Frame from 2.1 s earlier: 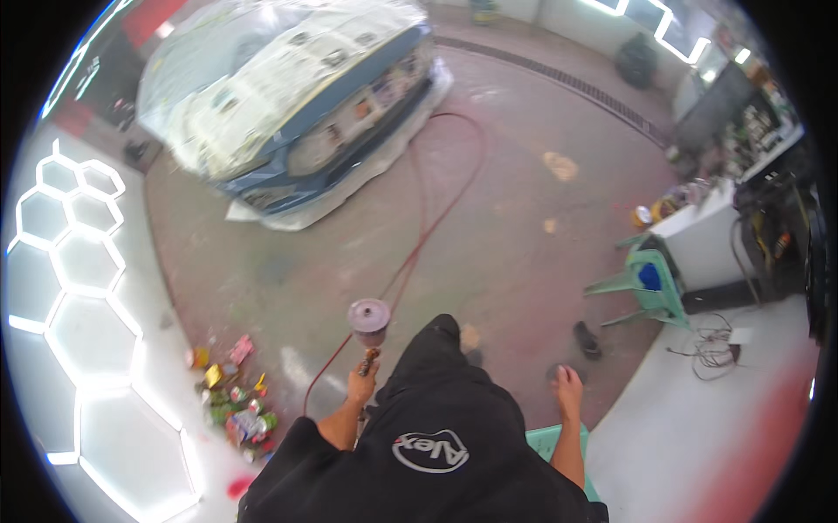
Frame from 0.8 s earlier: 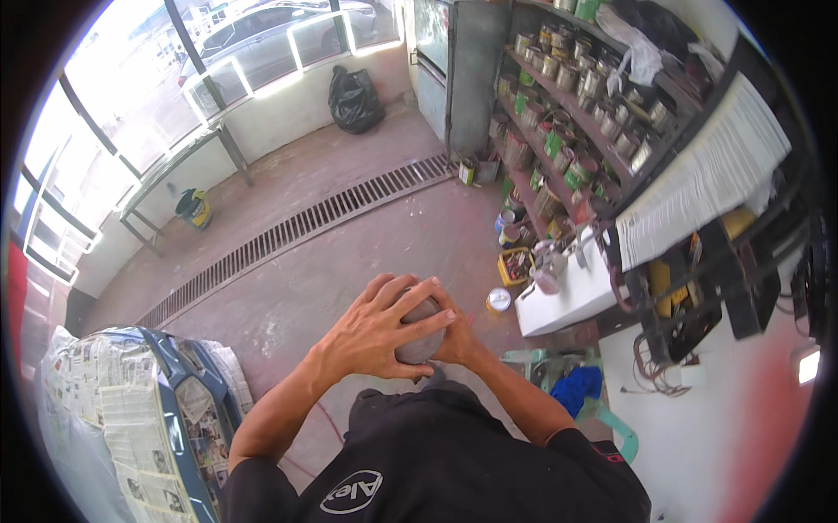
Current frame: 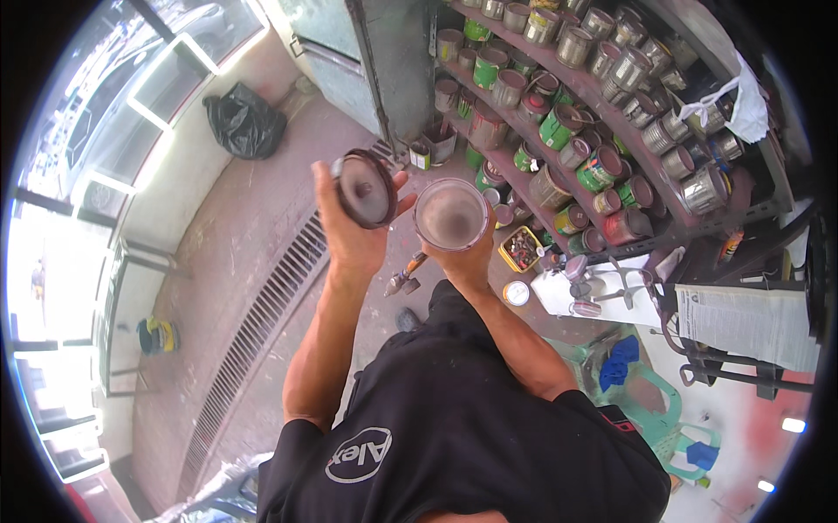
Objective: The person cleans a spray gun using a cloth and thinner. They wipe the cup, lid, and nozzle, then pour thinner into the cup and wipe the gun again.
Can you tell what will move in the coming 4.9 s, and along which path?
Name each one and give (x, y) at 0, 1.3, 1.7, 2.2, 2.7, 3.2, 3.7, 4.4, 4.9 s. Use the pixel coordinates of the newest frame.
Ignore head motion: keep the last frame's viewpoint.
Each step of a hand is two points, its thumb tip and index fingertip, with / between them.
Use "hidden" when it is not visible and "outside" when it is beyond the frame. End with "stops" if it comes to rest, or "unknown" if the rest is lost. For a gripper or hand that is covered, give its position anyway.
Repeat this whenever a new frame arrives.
orange spray gun with paint cup: (443, 235) (458, 35) (430, 46) (374, 67) (330, 99) (254, 163) (300, 190) (453, 353) (545, 446)
round gray spray cup lid: (365, 188) outside outside outside outside outside outside (259, 233) (433, 508)
white cloth: (744, 107) (744, 107) (749, 92) hidden outside outside outside (268, 209) (422, 499)
left hand: (317, 168)/(371, 159) (411, 60)/(425, 41) (430, 68)/(439, 70) (379, 96)/(385, 94) (332, 112)/(335, 113) (265, 173)/(266, 169) (311, 210)/(293, 209) (474, 339)/(466, 356) (549, 426)/(552, 436)
right hand: (419, 239)/(473, 196) (445, 19)/(509, 14) (685, 18)/(716, 35) unknown

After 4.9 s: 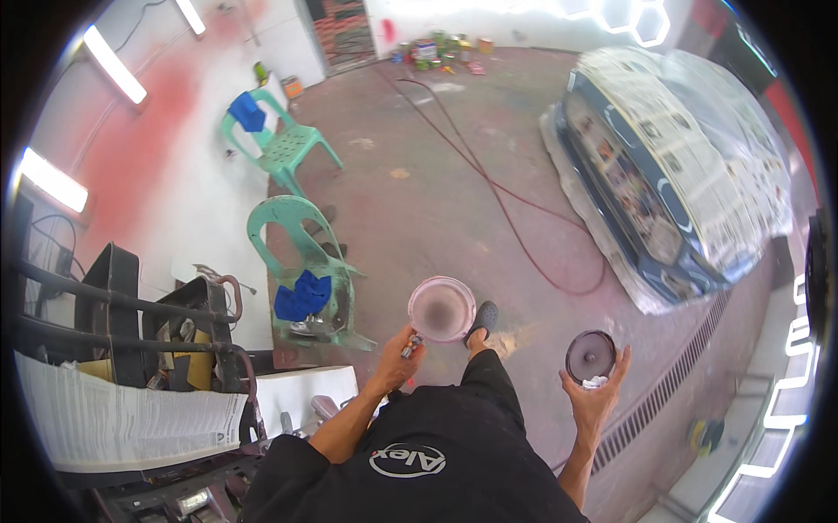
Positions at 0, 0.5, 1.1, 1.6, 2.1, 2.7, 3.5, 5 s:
orange spray gun with paint cup: (432, 320) (408, 241) (516, 300) (568, 444) (574, 459) (573, 474) (530, 358) (320, 138)
round gray spray cup lid: (591, 357) (562, 225) (562, 453) outside outside outside (538, 496) (444, 82)
white cloth: (594, 382) (537, 210) (546, 464) outside outside outside hidden (437, 93)
left hand: (420, 347)/(419, 330) (405, 261)/(403, 251) (498, 303)/(510, 301) (553, 442)/(562, 433) (562, 460)/(567, 451) (563, 470)/(573, 465) (497, 358)/(503, 348) (331, 140)/(328, 148)
right hand: (568, 375)/(632, 345) (546, 244)/(594, 215) (543, 438)/(572, 477) outside outside outside (532, 483)/(555, 501) (434, 84)/(465, 87)

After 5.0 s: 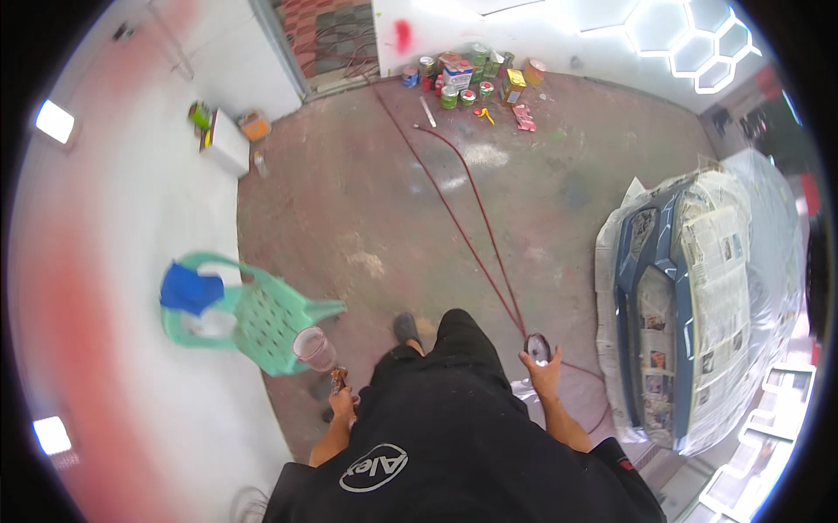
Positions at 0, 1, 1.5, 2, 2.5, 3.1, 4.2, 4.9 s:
orange spray gun with paint cup: (326, 363) (328, 87) (395, 56) (412, 78) (415, 88) (423, 73) hidden hidden
round gray spray cup lid: (537, 349) (488, 107) (477, 98) (473, 112) stops
white cloth: (524, 390) (474, 115) (463, 104) (467, 124) (472, 151) (467, 169) (481, 135) (520, 119)
left hand: (350, 385)/(343, 381) (326, 121)/(324, 125) (387, 76)/(384, 80) (408, 95)/(406, 98) (410, 103)/(406, 105) (419, 94)/(411, 96) (521, 82)/(500, 68) (508, 75)/(514, 69)
right hand: (522, 355)/(560, 346) (474, 105)/(511, 116) (464, 97)/(494, 102) (465, 115)/(485, 111) (473, 149)/(480, 147) (471, 173)/(475, 176) (485, 137)/(485, 138) (523, 118)/(529, 123)

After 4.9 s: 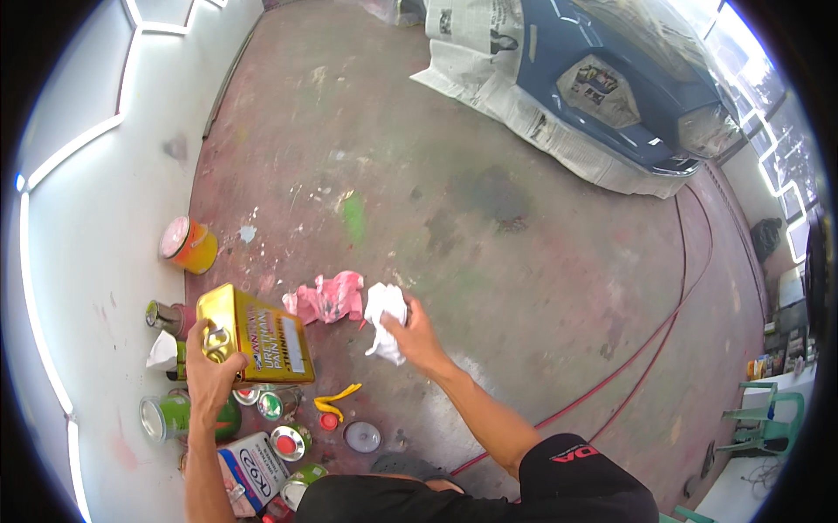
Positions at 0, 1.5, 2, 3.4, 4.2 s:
white cloth: (385, 320) (326, 331) (318, 339) (383, 363) outside
yellow rectangular thinner can: (255, 337) (308, 410) (306, 414) (246, 326) (246, 326)
left hand: (243, 356)/(211, 320) (301, 387)/(303, 359) (298, 391)/(301, 363) (272, 468)/(256, 462) outside
right hand: (387, 314)/(393, 294) (334, 306)/(316, 315) (325, 315)/(310, 326) (373, 339)/(368, 341) outside

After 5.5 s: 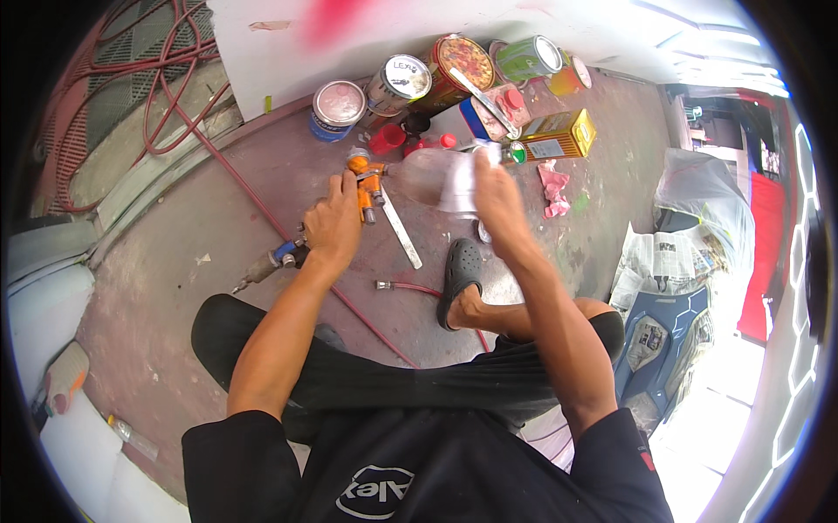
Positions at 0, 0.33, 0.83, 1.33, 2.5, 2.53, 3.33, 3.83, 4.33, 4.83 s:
orange spray gun with paint cup: (390, 178) (399, 194) (391, 193) (407, 241) (399, 210) (400, 208) (407, 201) (403, 191) (399, 206) (347, 231)
white cloth: (461, 180) (453, 183) (436, 180) (525, 244) (482, 205) (479, 207) (474, 198) (471, 191) (460, 191) (404, 149)
left hand: (345, 203)/(342, 179) (363, 220)/(368, 200) (364, 225)/(360, 206) (343, 255)/(375, 239) (357, 224)/(368, 197) (358, 223)/(368, 197) (359, 219)/(369, 194) (359, 224)/(368, 191) (356, 225)/(368, 196) (349, 229)/(346, 189)
right hand: (473, 152)/(463, 175) (439, 201)/(450, 193) (439, 167)/(453, 173) (516, 257)/(502, 240) (458, 242)/(439, 205) (455, 241)/(435, 211) (427, 235)/(422, 228) (451, 238)/(444, 203) (471, 203)/(457, 169) (406, 162)/(394, 154)

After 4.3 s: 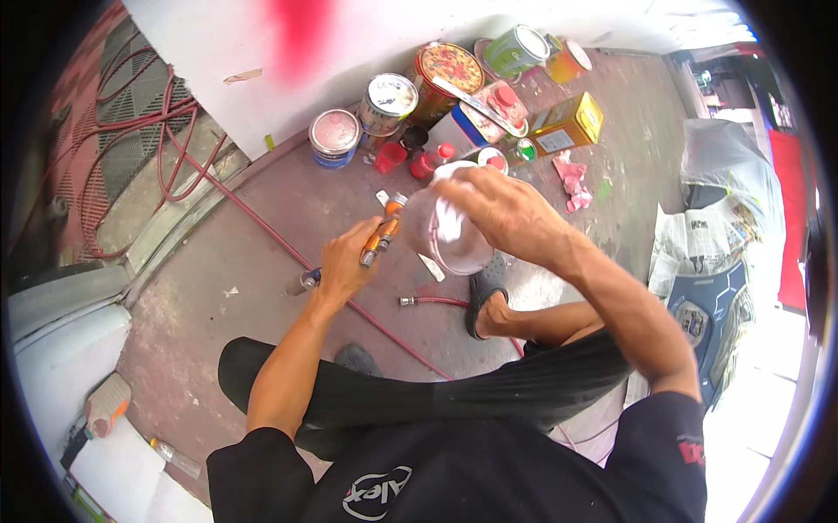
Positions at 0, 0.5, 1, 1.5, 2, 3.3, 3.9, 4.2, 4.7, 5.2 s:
orange spray gun with paint cup: (406, 222) (357, 254) (391, 261) (353, 220) (377, 206) (328, 186) (296, 179) (318, 155) (320, 180) (328, 198)
white cloth: (450, 203) (398, 167) (400, 179) (417, 175) (410, 262) (337, 208) (345, 205) (299, 171) (354, 193) (355, 181)
left hand: (368, 246)/(376, 217) (359, 251)/(352, 213) (369, 262)/(366, 234) (360, 257)/(368, 235) (390, 254)/(391, 252) (362, 254)/(366, 234) (302, 202)/(332, 202) (296, 200)/(362, 210) (286, 197)/(359, 210) (279, 202)/(373, 229)
right hand: (465, 212)/(442, 181) (400, 179)/(391, 172) (390, 199)/(389, 200) (407, 187)/(423, 185) (403, 258)/(394, 242) (347, 202)/(353, 180) (364, 225)/(338, 184) (310, 179)/(329, 135) (375, 201)/(345, 166) (356, 179)/(352, 181)

